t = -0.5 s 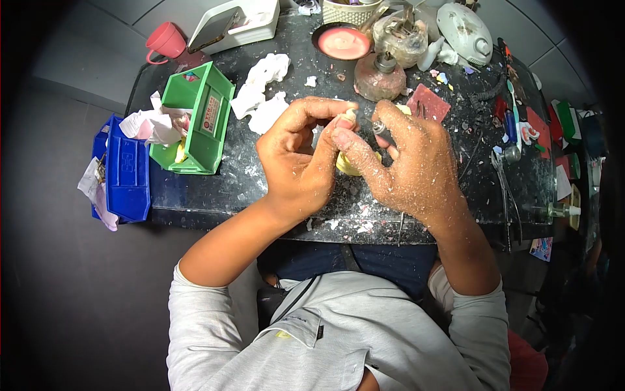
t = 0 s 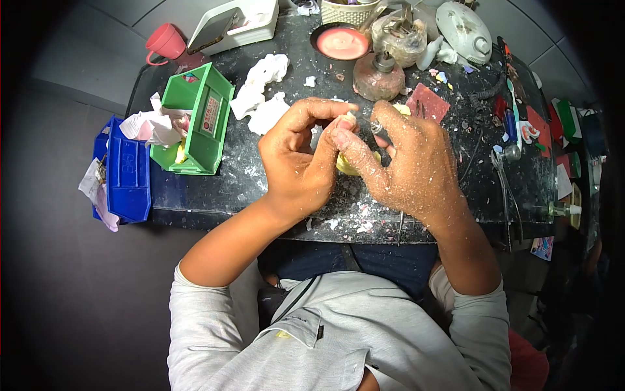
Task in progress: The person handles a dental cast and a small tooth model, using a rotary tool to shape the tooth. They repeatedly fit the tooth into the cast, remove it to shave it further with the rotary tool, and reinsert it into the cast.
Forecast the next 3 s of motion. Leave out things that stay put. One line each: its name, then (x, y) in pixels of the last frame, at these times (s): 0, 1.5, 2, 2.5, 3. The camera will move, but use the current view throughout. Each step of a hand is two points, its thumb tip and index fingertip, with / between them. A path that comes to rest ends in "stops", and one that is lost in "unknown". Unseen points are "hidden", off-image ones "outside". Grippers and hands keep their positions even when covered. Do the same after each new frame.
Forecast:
handheld rotary tool: (381, 132) (380, 132) (446, 105) (479, 154) hidden
left hand: (346, 125)/(348, 110) (343, 121)/(342, 105) (341, 112)/(344, 102) (354, 127)/(359, 126) (351, 172)/(353, 148)
right hand: (334, 142)/(378, 138) (333, 143)/(372, 139) (443, 108)/(450, 109) (366, 141)/(365, 117) (391, 128)/(390, 118)

